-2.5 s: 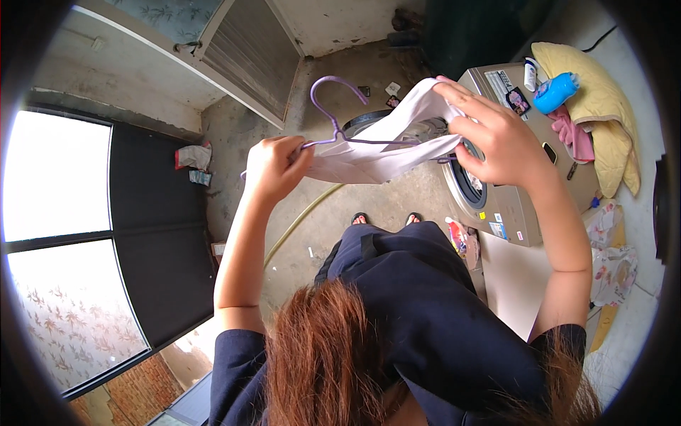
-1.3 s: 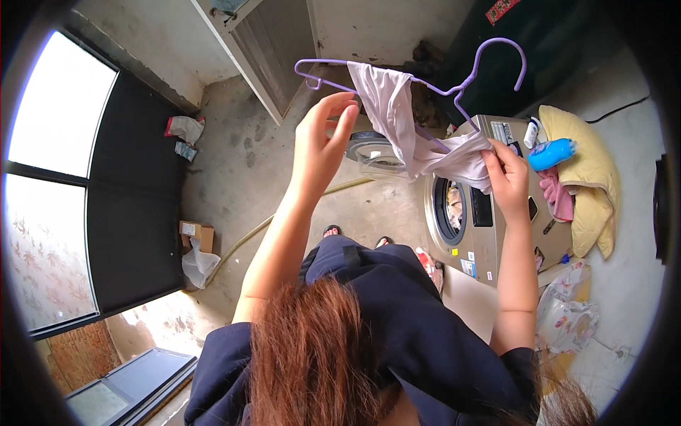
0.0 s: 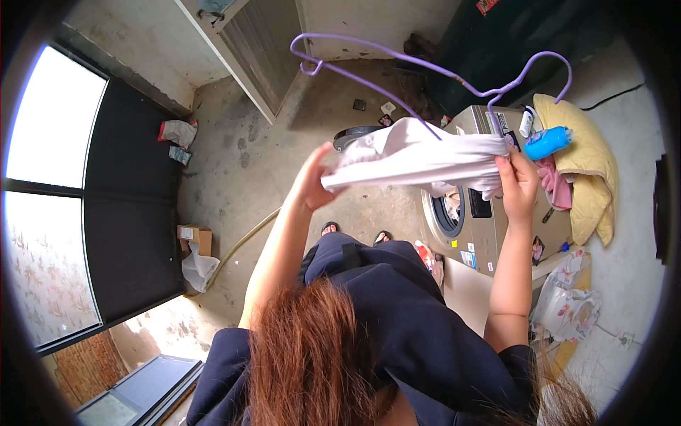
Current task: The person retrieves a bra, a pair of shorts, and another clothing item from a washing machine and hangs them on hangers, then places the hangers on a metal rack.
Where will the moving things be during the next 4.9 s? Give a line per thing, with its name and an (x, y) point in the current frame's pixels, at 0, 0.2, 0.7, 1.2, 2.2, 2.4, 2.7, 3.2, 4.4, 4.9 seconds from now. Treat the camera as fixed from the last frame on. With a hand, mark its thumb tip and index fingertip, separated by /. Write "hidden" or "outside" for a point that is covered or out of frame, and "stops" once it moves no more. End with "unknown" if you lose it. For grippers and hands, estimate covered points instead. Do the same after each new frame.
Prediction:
purple clothes hanger: (473, 96) (452, 120) (446, 126) (423, 148) (450, 139) (446, 138) (441, 142) (418, 129) (331, 95) (349, 120)
pale lilac bra: (417, 160) (431, 193) (398, 172) (377, 173) (384, 160) (386, 158) (409, 163) (413, 165) (376, 145) (348, 154)
left hand: (324, 141)/(351, 162) (368, 200)/(374, 207) (300, 153)/(312, 136) (282, 122)/(304, 119) (298, 78)/(308, 68) (296, 92)/(306, 80) (349, 121)/(350, 103) (347, 126)/(332, 123) (282, 104)/(276, 111) (298, 122)/(290, 118)
right hand: (500, 158)/(495, 148) (488, 171)/(484, 160) (486, 182)/(485, 170) (476, 190)/(472, 177) (483, 188)/(482, 177) (485, 188)/(484, 176) (487, 184)/(486, 171) (487, 168)/(484, 152) (494, 141)/(488, 128) (403, 157)/(392, 107)

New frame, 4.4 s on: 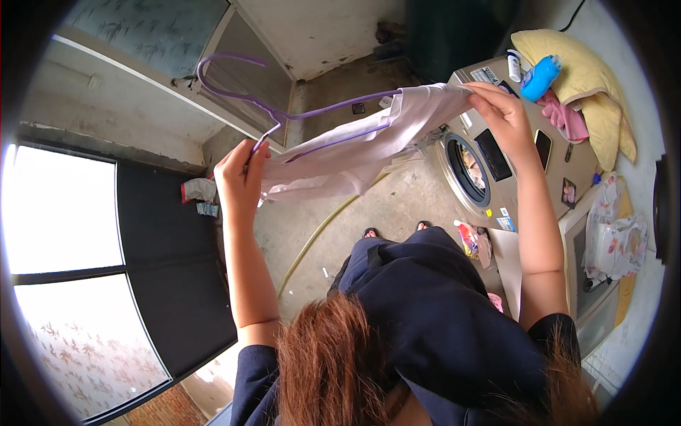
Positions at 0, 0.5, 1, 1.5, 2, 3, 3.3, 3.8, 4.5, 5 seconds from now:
purple clothes hanger: (298, 122) (319, 139) (323, 114) (304, 121) (330, 101) (333, 94) (332, 92) (322, 106) (273, 168) (241, 192)
pale lilac bra: (356, 151) (330, 171) (290, 194) (273, 201) (292, 179) (300, 191) (300, 190) (293, 193) (321, 198) (293, 193)
left hand: (262, 146)/(260, 153) (281, 156)/(273, 156) (238, 213)/(212, 164) (176, 179)/(196, 169) (200, 168)/(220, 163) (265, 180)/(282, 166) (266, 181)/(280, 165) (263, 183)/(275, 169) (264, 172)/(271, 170) (220, 200)/(233, 202)
right hand: (471, 101)/(461, 90) (377, 155)/(345, 115) (343, 97)/(335, 100) (342, 90)/(334, 94) (355, 86)/(342, 88) (360, 92)/(347, 71) (359, 86)/(345, 74) (343, 97)/(335, 91) (376, 95)/(363, 81) (356, 120)/(354, 99)

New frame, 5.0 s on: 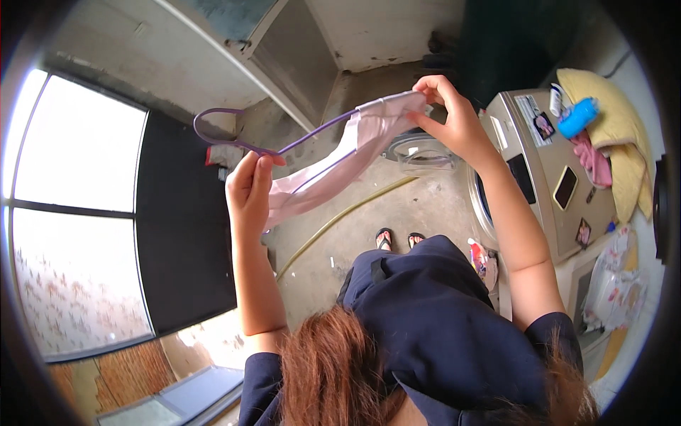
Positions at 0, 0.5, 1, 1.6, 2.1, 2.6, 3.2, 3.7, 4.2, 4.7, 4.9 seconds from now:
purple clothes hanger: (289, 152) (273, 288) (234, 395) outside (194, 424) (177, 415) (150, 393) (130, 364) (132, 355) (130, 358) (130, 361)
pale lilac bra: (340, 165) (310, 262) (246, 383) (231, 423) (186, 414) (176, 411) (152, 392) (137, 369) (137, 359) (130, 357) (129, 358)
left hand: (265, 156)/(277, 161) (256, 300)/(266, 295) (230, 408)/(236, 400) outside outside (177, 420)/(183, 421) (148, 400)/(150, 397) (144, 387)/(144, 386) (132, 376)/(131, 375) (128, 362)/(129, 361) (129, 364)/(130, 363)
right hand: (413, 112)/(415, 92) (322, 169)/(334, 179) (228, 337)/(217, 330) (200, 390)/(196, 393) (169, 391)/(161, 394) (162, 393)/(158, 394) (141, 372)/(140, 371) (124, 344)/(123, 342) (122, 340)/(122, 339) (123, 341)/(123, 341) (123, 347)/(122, 347)

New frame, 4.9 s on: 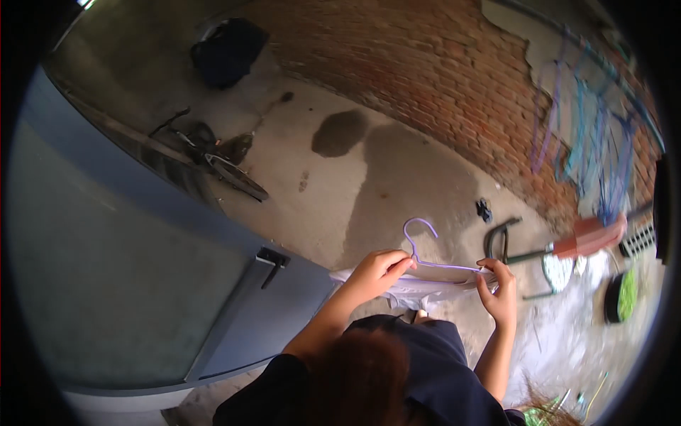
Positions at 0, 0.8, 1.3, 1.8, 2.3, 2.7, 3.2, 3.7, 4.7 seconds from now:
purple clothes hanger: (420, 266) (292, 107) (255, 75) (226, 55) (216, 25) (222, 27) (223, 27) (224, 27) hidden
pale lilac bra: (426, 289) (306, 110) (262, 77) (230, 63) (219, 34) (226, 44) (226, 42) (230, 44) hidden
left hand: (409, 263)/(410, 264) (288, 111)/(287, 111) (251, 78)/(251, 76) (217, 69)/(218, 67) (210, 36)/(213, 33) (217, 36)/(221, 35) (218, 34)/(221, 32) (219, 34)/(222, 32) (287, 94)/(292, 93)
right hand: (480, 278)/(483, 265) (334, 88)/(328, 74) (266, 70)/(262, 68) (233, 49)/(230, 45) (228, 36)/(226, 26) (233, 48)/(231, 39) (244, 56)/(244, 46) (250, 56)/(251, 46) (306, 90)/(306, 97)

